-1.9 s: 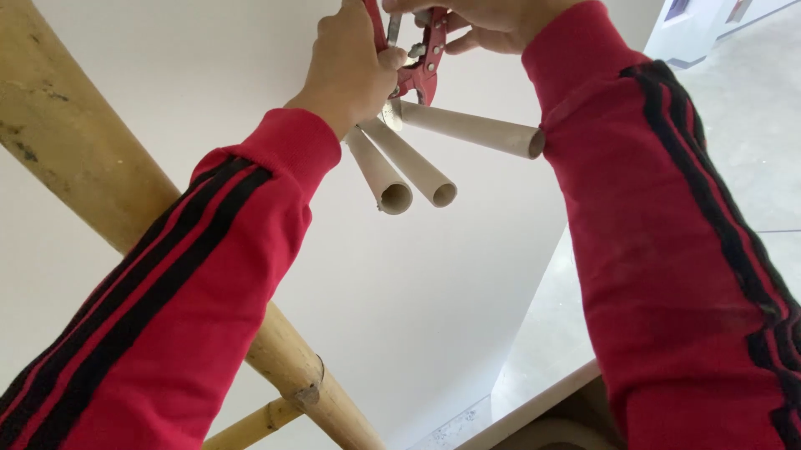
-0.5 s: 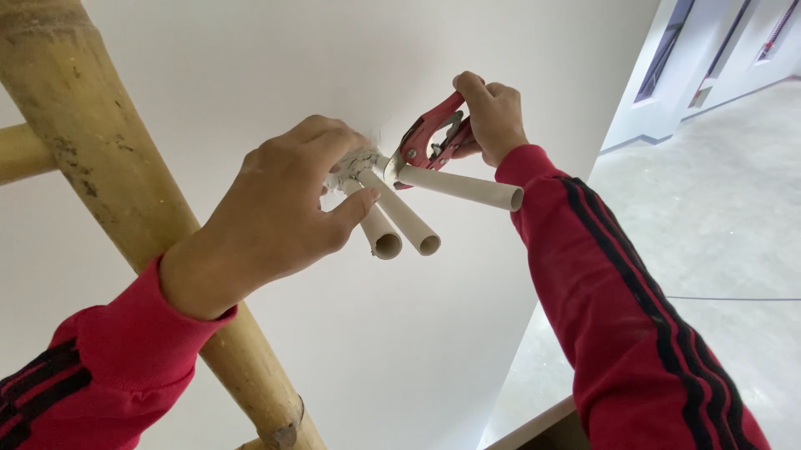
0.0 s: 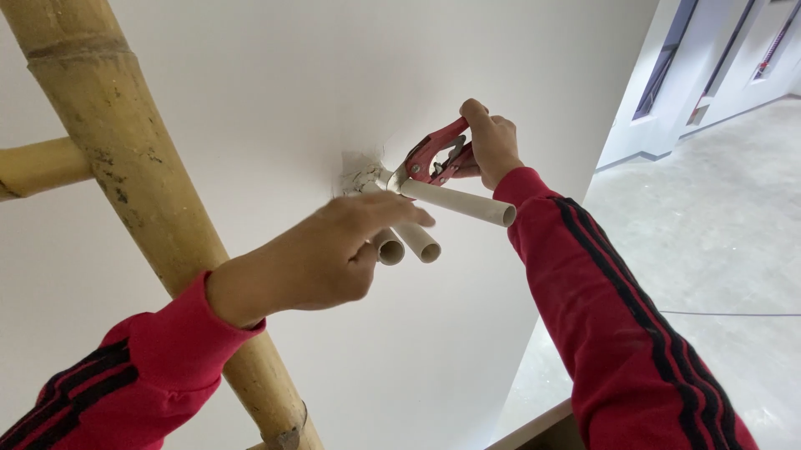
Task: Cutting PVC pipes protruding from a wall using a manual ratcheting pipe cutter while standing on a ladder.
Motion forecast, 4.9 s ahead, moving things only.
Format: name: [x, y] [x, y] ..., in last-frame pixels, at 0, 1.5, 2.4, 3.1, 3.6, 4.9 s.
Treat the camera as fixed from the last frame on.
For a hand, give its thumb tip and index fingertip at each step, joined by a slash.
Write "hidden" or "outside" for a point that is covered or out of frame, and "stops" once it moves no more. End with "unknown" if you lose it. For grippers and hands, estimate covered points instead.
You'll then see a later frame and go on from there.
red ratcheting pipe cutter: [438, 155] [440, 183] [486, 100] [384, 102] [416, 150] [373, 183]
thin white PVC pipe piece: [459, 202] [448, 199] [431, 388] hidden hidden hidden
left hand: [363, 246]/[425, 239] [396, 307]/[405, 279] [414, 216]/[400, 183] [367, 78]/[348, 68] [369, 118]/[363, 96] [327, 169]/[326, 148]
right hand: [464, 114]/[463, 134] [465, 171]/[468, 192] [550, 57]/[557, 82] outside [461, 66]/[448, 61] [407, 101]/[402, 117]

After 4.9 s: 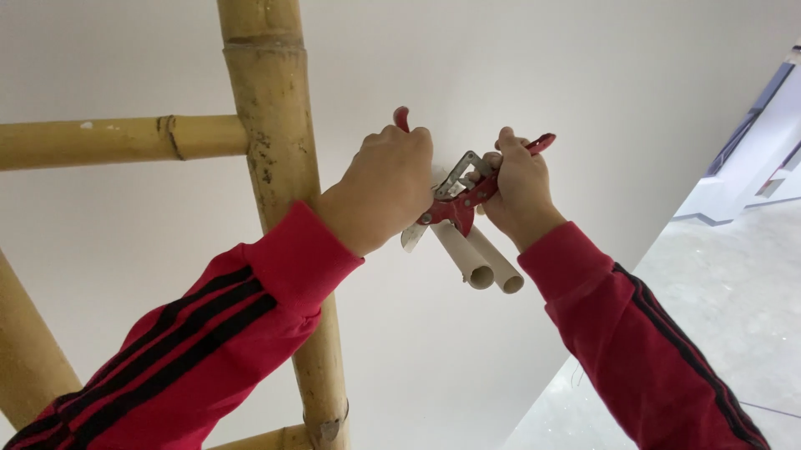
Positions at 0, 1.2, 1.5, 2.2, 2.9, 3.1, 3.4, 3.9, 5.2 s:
red ratcheting pipe cutter: [456, 200] [462, 175] [445, 199] [442, 205] [454, 207] [454, 207] [468, 231] [446, 205] [436, 199]
left hand: [416, 178]/[418, 157] [458, 192]/[464, 173] [539, 310]/[483, 318] [479, 323]/[455, 302] [490, 164]/[421, 124] [509, 176]/[426, 124] [512, 181]/[508, 137] [509, 290]/[467, 297] [497, 299]/[460, 296]
right hand: [509, 128]/[500, 142] [452, 162]/[443, 156] [449, 162]/[441, 154] [451, 179]/[451, 187] [469, 189]/[486, 197] [467, 186]/[480, 193] [460, 179]/[456, 182] [440, 171]/[441, 186] [438, 227]/[438, 217]

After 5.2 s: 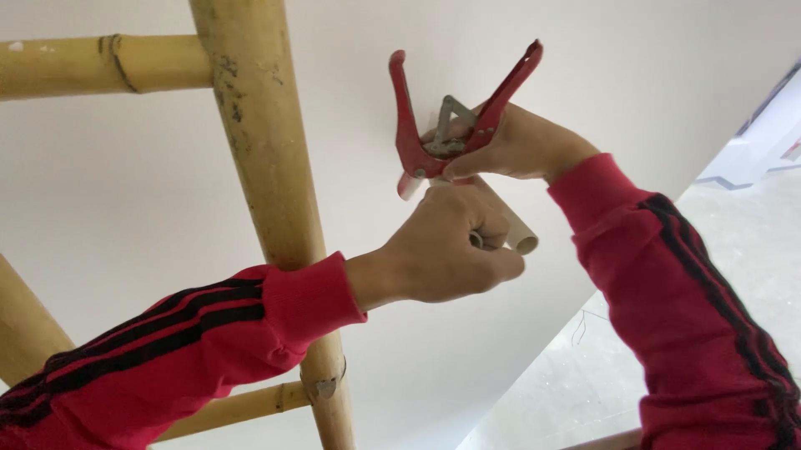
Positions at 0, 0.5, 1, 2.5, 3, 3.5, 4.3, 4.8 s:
left hand: [501, 263]/[460, 259] [508, 260]/[471, 272] [511, 265]/[469, 279] [472, 111]/[481, 96] [428, 137]/[434, 115] [428, 141]/[431, 113] [433, 134]/[431, 98] [427, 143]/[435, 109]
right hand: [439, 184]/[440, 173] [431, 179]/[423, 158] [434, 168]/[431, 151] [437, 166]/[427, 147] [432, 140]/[438, 144] [432, 147]/[429, 150] [427, 144]/[432, 151] [438, 143]/[431, 132]

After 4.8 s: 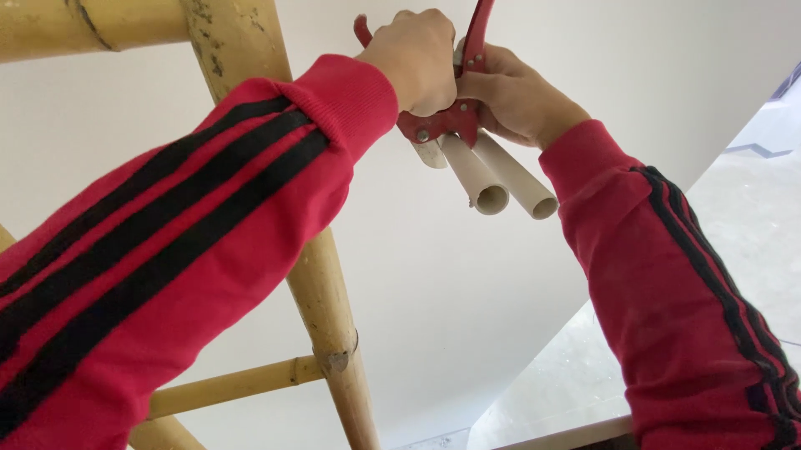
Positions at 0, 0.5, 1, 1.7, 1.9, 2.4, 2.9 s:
red ratcheting pipe cutter: [442, 116] [442, 118] [434, 111] [439, 108] [440, 114] [423, 120] [421, 123]
left hand: [435, 98]/[443, 60] [430, 103]/[437, 82] [456, 31]/[455, 53] outside/[450, 24] [460, 6]/[464, 40] outside/[461, 31] outside
right hand: [446, 95]/[439, 83] [444, 90]/[450, 91] [447, 96]/[474, 89] [433, 89]/[431, 82] [400, 99]/[420, 92] [390, 62]/[410, 70] [396, 55]/[421, 26]

